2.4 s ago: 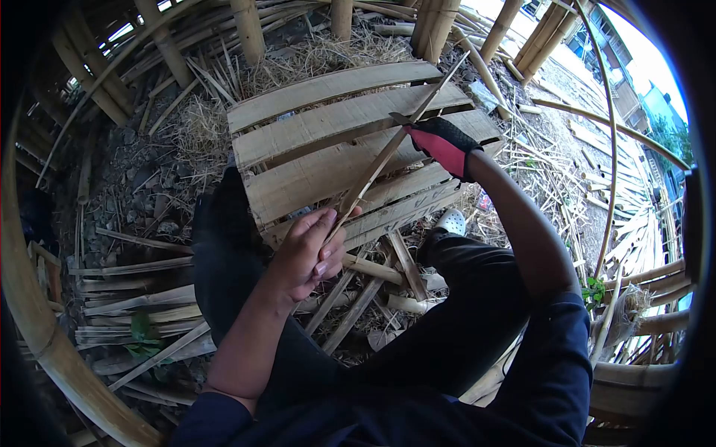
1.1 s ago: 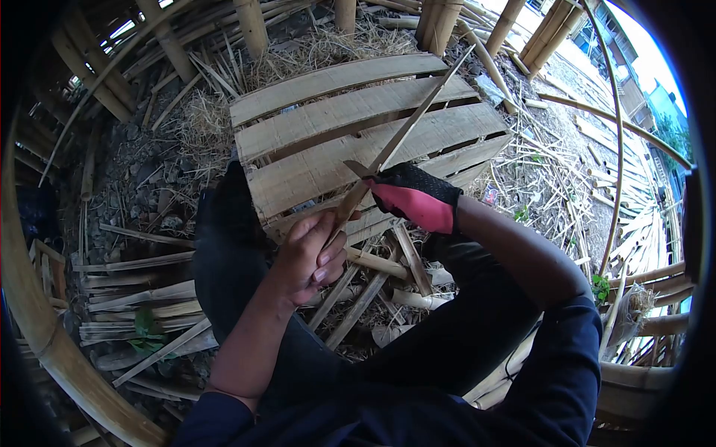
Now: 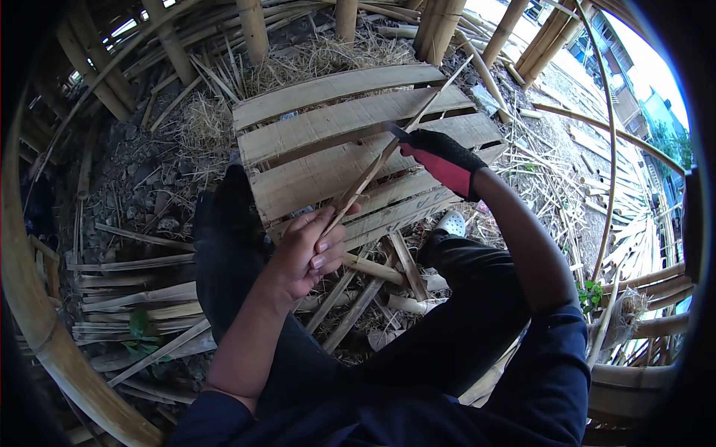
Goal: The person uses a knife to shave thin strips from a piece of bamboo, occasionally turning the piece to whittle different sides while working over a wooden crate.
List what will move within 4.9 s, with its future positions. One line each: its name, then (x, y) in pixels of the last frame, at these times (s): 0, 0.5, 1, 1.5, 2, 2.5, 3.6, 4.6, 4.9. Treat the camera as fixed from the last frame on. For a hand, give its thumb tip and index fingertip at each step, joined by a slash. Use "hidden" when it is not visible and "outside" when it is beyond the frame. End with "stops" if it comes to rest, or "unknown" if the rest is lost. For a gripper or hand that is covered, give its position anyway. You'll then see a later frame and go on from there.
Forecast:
small knife: (407, 139) (372, 180) (386, 171) (392, 155) (398, 154) (396, 155) (375, 174) (399, 148) (391, 152)
left hand: (331, 207)/(358, 212) (336, 210)/(360, 215) (345, 209)/(371, 214) (341, 212)/(365, 211) (334, 209)/(355, 195) stops
right hand: (404, 145)/(405, 152) (375, 185)/(386, 207) (386, 171)/(402, 196) (394, 162)/(404, 184) (401, 162)/(408, 182) (398, 161)/(406, 183) (379, 180)/(388, 196) (407, 162)/(410, 176) (397, 163)/(404, 186)

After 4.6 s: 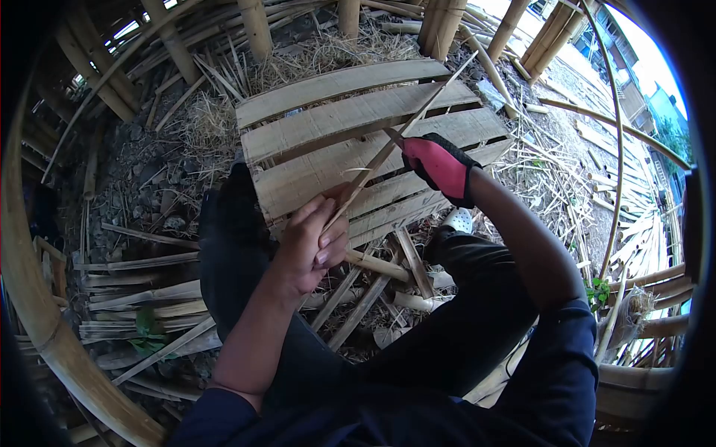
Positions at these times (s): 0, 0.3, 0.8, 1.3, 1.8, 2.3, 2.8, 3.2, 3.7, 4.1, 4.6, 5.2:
long thin bamboo strip: (402, 134) (402, 133) (400, 135) (398, 134) (400, 132) (404, 137) (405, 134) (400, 136) (412, 148) (414, 147) stops
small knife: (402, 143) (393, 148) (394, 147) (393, 144) (398, 142) (378, 172) (371, 172) (369, 175) (402, 219) (417, 217) (416, 206) (440, 120)
left hand: (332, 202)/(355, 194) (332, 197)/(355, 189) (331, 195)/(353, 186) (330, 195)/(351, 183) (329, 197)/(349, 186) (346, 199)/(359, 201) (341, 197)/(360, 190) (336, 200)/(356, 192) (343, 206)/(363, 196) (344, 205)/(363, 195) (343, 206)/(364, 195) (345, 204)/(363, 209)
right hand: (410, 158)/(414, 172) (400, 158)/(407, 182) (397, 155)/(406, 176) (393, 156)/(402, 177) (400, 151)/(411, 170) (371, 199)/(364, 189) (364, 169)/(375, 203) (359, 164)/(387, 197) (386, 228)/(376, 230) (390, 198)/(395, 188) (415, 224)/(409, 201) (440, 126)/(431, 159)

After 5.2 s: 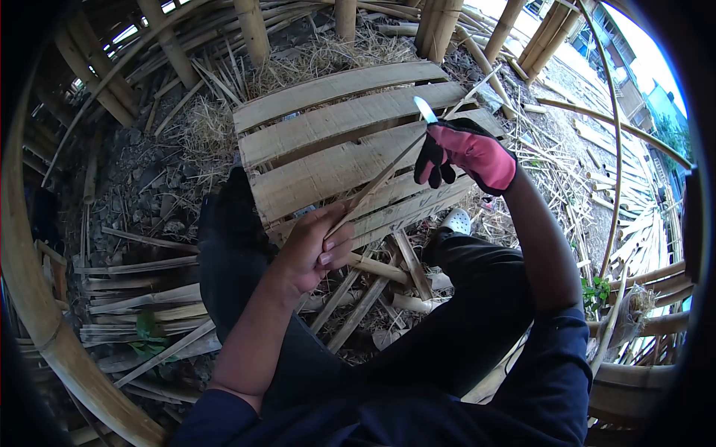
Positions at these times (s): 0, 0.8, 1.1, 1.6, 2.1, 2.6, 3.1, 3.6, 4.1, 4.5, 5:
long thin bamboo strip: (413, 146) (414, 144) (413, 147) (414, 147) (415, 152) (409, 151) (414, 152) (410, 155) (406, 154) stops
small knife: (433, 122) (418, 137) (410, 142) (436, 118) (438, 131) (388, 170) (440, 119) (436, 136) (427, 141) (407, 157) (420, 143)
left hand: (340, 207)/(358, 212) (338, 207)/(364, 206) (346, 208)/(375, 210) (345, 209)/(370, 204) (348, 210)/(368, 203) (345, 211)/(364, 206) (351, 215)/(374, 203) (340, 221)/(359, 208) (332, 224)/(353, 209) (329, 221)/(351, 209) (337, 218)/(361, 205)
right hand: (433, 128)/(424, 161) (414, 142)/(409, 159) (405, 151)/(406, 154) (434, 117)/(445, 141) (432, 127)/(449, 154) (390, 169)/(410, 197) (438, 125)/(448, 144) (434, 137)/(444, 157) (423, 146)/(435, 167) (405, 162)/(418, 188) (420, 148)/(435, 173)

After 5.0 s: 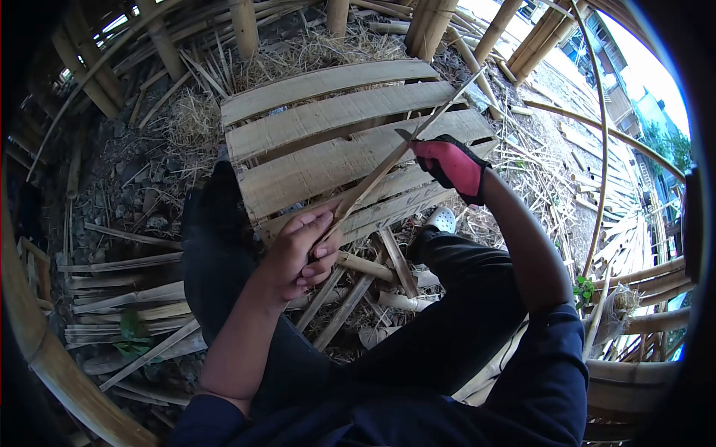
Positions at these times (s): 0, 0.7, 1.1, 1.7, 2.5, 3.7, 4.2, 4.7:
long thin bamboo strip: (399, 152) (412, 142) (413, 143) (405, 134) (399, 137) (395, 141) (396, 140) (399, 137)
small knife: (414, 142) (383, 165) (374, 177) (371, 174) (363, 177) (422, 114) (408, 133) (398, 161)
left hand: (330, 216)/(354, 203) (338, 202)/(362, 197) (340, 199)/(361, 195) (340, 193)/(365, 189) (339, 198)/(363, 195) stops
right hand: (414, 147)/(428, 172) (383, 174)/(398, 200) (378, 175)/(395, 198) (365, 179)/(378, 205) (358, 164)/(395, 196) (413, 126)/(408, 130) (398, 145)/(392, 162) (393, 172)/(384, 179)

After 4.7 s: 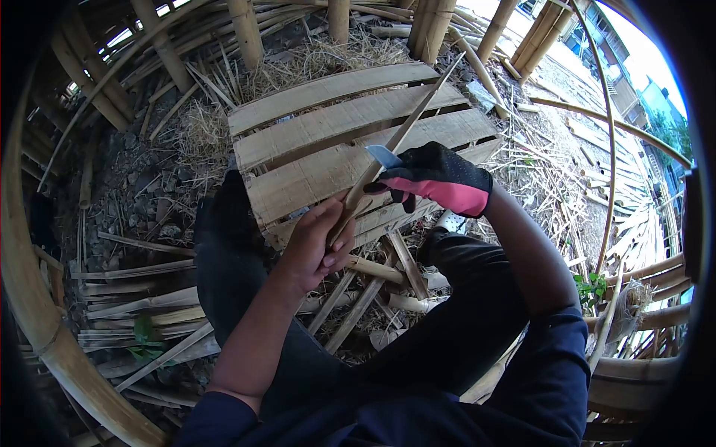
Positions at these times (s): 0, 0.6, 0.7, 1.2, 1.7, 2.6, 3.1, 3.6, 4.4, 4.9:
small knife: (395, 163) (392, 133) (386, 138) (393, 153) (386, 193) (404, 208) (371, 174) (366, 181) (366, 183) (378, 160)
right hand: (389, 174)/(383, 181) (383, 145)/(369, 155) (376, 153)/(366, 165) (391, 163)/(394, 186) (390, 210)/(380, 211) (415, 220)/(412, 226) (378, 182)/(383, 207) (377, 185)/(383, 210) (379, 183)/(388, 211) (386, 160)/(396, 191)

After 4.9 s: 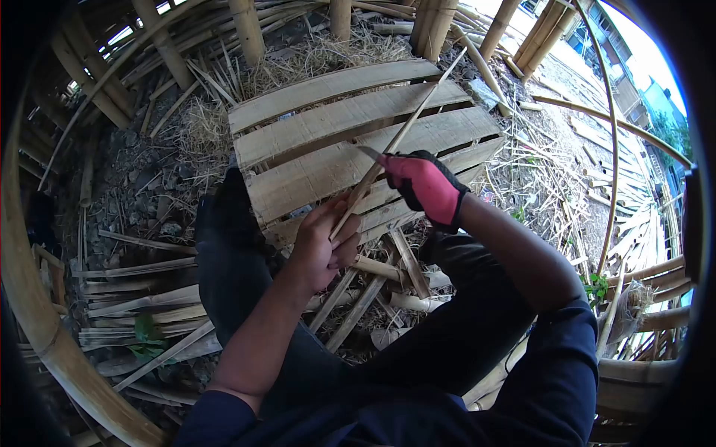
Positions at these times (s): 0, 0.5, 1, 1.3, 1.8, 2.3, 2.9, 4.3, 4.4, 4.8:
small knife: (380, 159) (366, 173) (363, 173) (365, 178) (363, 179) (357, 183) (367, 191) (371, 186) (366, 175) (358, 184)
left hand: (341, 202)/(364, 196) (342, 200)/(368, 190) (344, 197)/(368, 190) (347, 199)/(370, 194) (341, 200)/(360, 199) (343, 201)/(364, 200) (347, 206)/(368, 205) (372, 162)/(397, 166) (378, 164)/(396, 164) (376, 159)/(394, 161)
right hand: (389, 158)/(399, 190) (372, 172)/(391, 203) (371, 181)/(369, 188) (371, 194)/(348, 170) (365, 170)/(380, 209) (351, 186)/(373, 216) (361, 174)/(367, 208) (371, 198)/(392, 222) (371, 181)/(386, 211) (370, 192)/(367, 193)

